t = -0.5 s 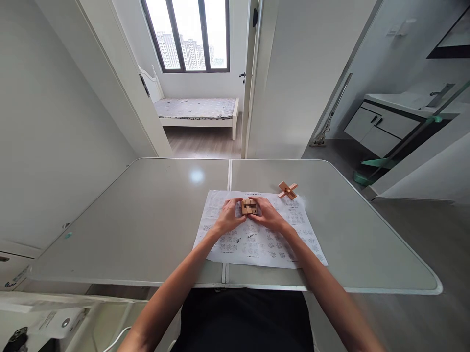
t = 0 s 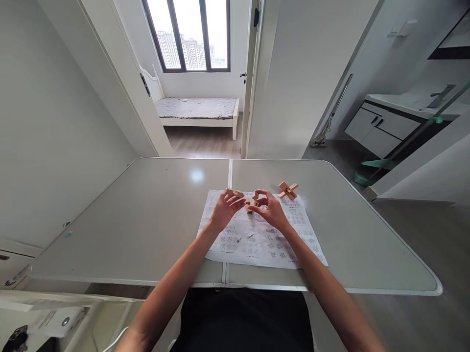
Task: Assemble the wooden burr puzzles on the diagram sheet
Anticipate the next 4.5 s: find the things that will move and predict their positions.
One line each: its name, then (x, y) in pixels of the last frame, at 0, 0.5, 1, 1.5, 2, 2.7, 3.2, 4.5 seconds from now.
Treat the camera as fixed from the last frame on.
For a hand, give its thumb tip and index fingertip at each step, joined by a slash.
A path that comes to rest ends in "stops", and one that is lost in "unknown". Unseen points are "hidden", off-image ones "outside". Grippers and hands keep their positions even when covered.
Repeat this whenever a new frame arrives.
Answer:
left hand: (228, 188)/(240, 194) (232, 191)/(244, 193) (252, 208)/(243, 189) (252, 210)/(249, 193) (255, 215)/(252, 194) (256, 216)/(255, 196) (253, 215)/(250, 193) (248, 203)/(248, 202)
right hand: (249, 209)/(255, 193) (249, 208)/(253, 189) (251, 203)/(254, 191) (251, 205)/(252, 195) (257, 204)/(249, 198) (252, 203)/(251, 199) (258, 197)/(250, 200) (252, 200)/(259, 209)

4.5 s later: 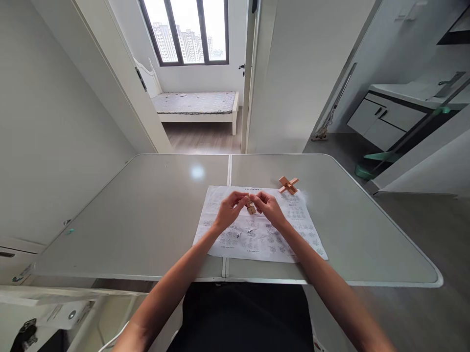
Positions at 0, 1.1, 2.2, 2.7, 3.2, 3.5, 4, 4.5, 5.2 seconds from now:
light wooden burr puzzle pieces: (250, 204) (232, 190) (242, 195) (243, 199) (244, 199) (243, 199) (243, 199) (246, 201) (267, 186)
left hand: (247, 199)/(248, 198) (244, 196)/(233, 183) (248, 204)/(241, 187) (251, 207)/(245, 193) (250, 208)/(245, 194) (250, 210)/(246, 193) (252, 209)/(248, 192) (252, 212)/(253, 192) (242, 193)/(240, 191)
right hand: (252, 196)/(258, 205) (248, 199)/(252, 199) (251, 199)/(249, 194) (251, 199)/(248, 195) (251, 200)/(247, 196) (251, 201)/(246, 197) (252, 198)/(250, 195) (255, 195)/(258, 209) (267, 186)/(268, 193)

